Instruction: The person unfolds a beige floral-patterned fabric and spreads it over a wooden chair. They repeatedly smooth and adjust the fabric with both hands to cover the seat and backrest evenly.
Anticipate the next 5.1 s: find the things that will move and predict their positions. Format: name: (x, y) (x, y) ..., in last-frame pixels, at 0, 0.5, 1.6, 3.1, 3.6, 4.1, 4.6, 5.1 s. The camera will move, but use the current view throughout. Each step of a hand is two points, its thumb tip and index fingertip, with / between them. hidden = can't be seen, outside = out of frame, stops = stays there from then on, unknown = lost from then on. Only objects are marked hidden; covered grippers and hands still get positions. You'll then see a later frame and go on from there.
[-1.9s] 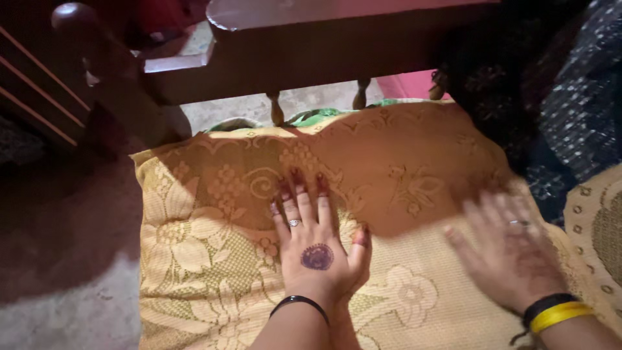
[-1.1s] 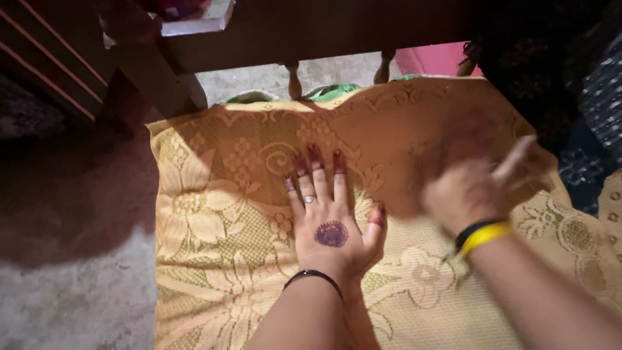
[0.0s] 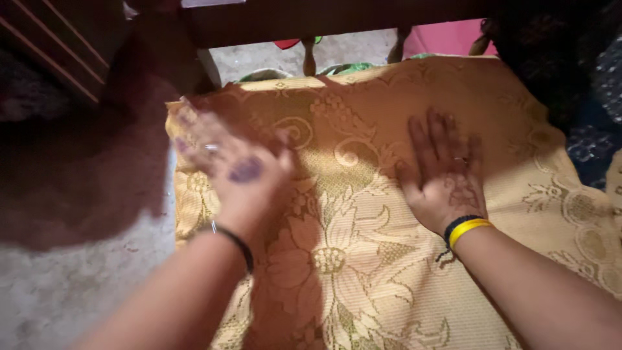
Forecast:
beige floral lace fabric: (374, 214) (373, 229) (427, 274) outside outside outside outside outside
left hand: (286, 129)/(218, 101) (361, 203)/(296, 150) outside/(342, 327) outside outside outside outside outside
right hand: (401, 168)/(418, 118) (386, 164)/(410, 117) (570, 288)/(591, 242) outside outside outside outside outside

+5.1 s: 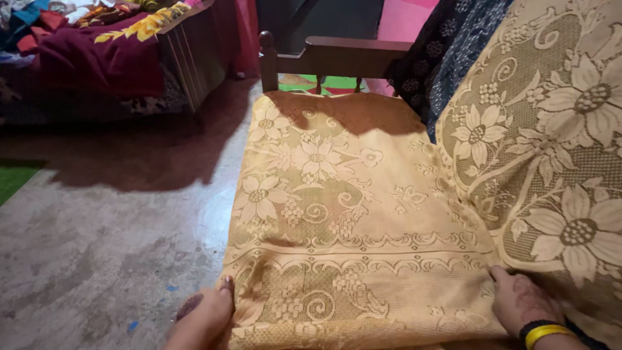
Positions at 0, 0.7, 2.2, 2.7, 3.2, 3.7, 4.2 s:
beige floral lace fabric: (355, 228) (342, 231) (334, 163) (332, 148) (333, 131) (333, 134) (326, 135)
left hand: (231, 280)/(211, 298) (201, 255)/(204, 252) (321, 166)/(294, 136) (254, 128)/(233, 142) (310, 113)/(282, 87) (296, 95)/(265, 81) (295, 96)/(265, 83)
right hand: (504, 288)/(495, 273) (450, 268)/(446, 253) (362, 156)/(376, 140) (358, 158)/(371, 139) (360, 164)/(372, 146) (361, 170)/(380, 163) (344, 116)/(353, 97)

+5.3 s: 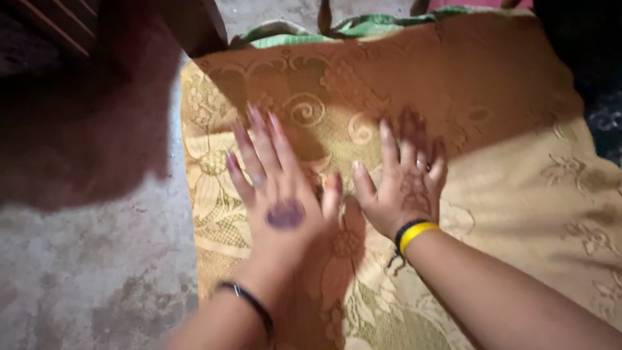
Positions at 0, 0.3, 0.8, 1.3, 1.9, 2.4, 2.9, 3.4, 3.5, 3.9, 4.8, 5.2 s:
beige floral lace fabric: (389, 199) (395, 195) (406, 204) (404, 209) (400, 244) (424, 291) (436, 292) (446, 287) (457, 293) outside outside (460, 336)
left hand: (336, 171)/(263, 113) (342, 204)/(280, 159) (342, 209)/(284, 158) (341, 200)/(284, 151) (411, 281)/(356, 228) outside/(425, 303) outside/(421, 275) (469, 342)/(424, 270) (467, 335)/(423, 265) outside outside outside
right hand: (358, 170)/(389, 118) (358, 165)/(389, 115) (489, 227)/(498, 178) (446, 316)/(466, 265) (444, 303)/(457, 247) (457, 297)/(472, 245) outside outside/(578, 324) outside/(575, 321) outside/(586, 327) outside/(596, 319) outside

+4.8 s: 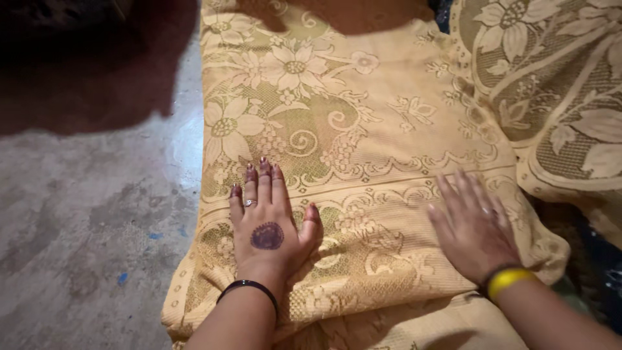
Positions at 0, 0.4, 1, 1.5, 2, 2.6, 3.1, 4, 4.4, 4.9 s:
beige floral lace fabric: (355, 180) (353, 183) (350, 196) (352, 195) (341, 218) (337, 241) (332, 248) (361, 283) (354, 293) (361, 260)
left hand: (308, 206)/(269, 166) (305, 201)/(268, 162) (347, 301)/(346, 273) outside (353, 349)/(305, 285) outside/(308, 302) outside/(304, 300) outside/(311, 308) outside/(309, 322) outside
right hand: (433, 210)/(443, 173) (538, 284)/(547, 281) (543, 275)/(522, 271) (556, 314)/(556, 298) (414, 300)/(457, 246) (407, 305)/(456, 248) (402, 299)/(446, 240) (405, 317)/(454, 254) (413, 308)/(451, 255) (516, 311)/(511, 324)

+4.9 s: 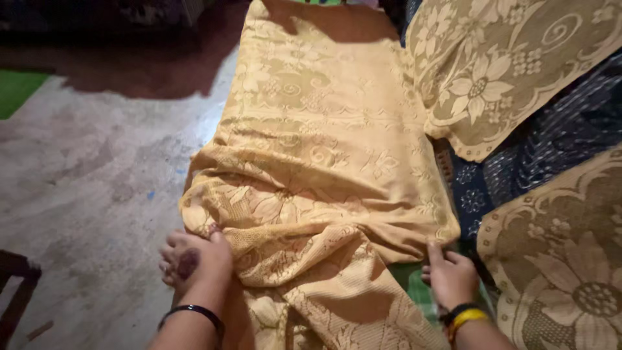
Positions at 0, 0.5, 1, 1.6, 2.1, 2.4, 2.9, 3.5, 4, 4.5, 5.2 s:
beige floral lace fabric: (321, 180) (317, 161) (327, 158) (321, 156) (315, 165) (319, 172) (319, 188) (339, 185) (329, 206) (330, 206) (334, 210)
left hand: (214, 226)/(174, 228) (208, 212)/(183, 219) (216, 224)/(183, 233) (179, 230)/(156, 220) (183, 256)/(171, 245) (271, 203)/(247, 180) (246, 255)/(221, 223) (287, 273)/(237, 281) (210, 318)/(201, 316) (212, 323)/(198, 322) (192, 323)/(173, 310)
right hand: (431, 245)/(429, 260) (446, 217)/(450, 220) (446, 220)/(453, 232) (453, 220)/(454, 207) (447, 233)/(450, 230) (389, 228)/(396, 208) (435, 256)/(441, 238) (418, 279)/(428, 252) outside/(463, 348) (445, 271)/(430, 279) (478, 276)/(495, 264)

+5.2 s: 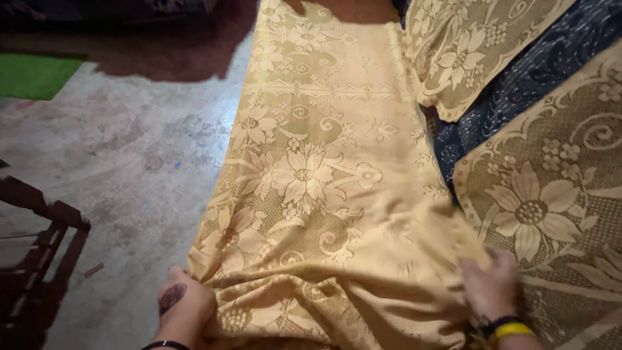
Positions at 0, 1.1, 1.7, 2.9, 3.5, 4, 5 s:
beige floral lace fabric: (335, 190) (332, 175) (337, 161) (334, 163) (332, 167) (336, 189) (332, 198)
left hand: (203, 288)/(186, 277) (197, 252)/(194, 245) (321, 173)/(287, 137) (306, 158)/(281, 130) (298, 208)/(281, 179) (327, 336)/(317, 304) (310, 345)/(295, 327)
right hand: (471, 255)/(490, 244) (457, 265)/(455, 246) (410, 181)/(434, 163) (366, 163)/(384, 143) (380, 217)/(399, 188) (423, 330)/(410, 289) (412, 347)/(406, 335)

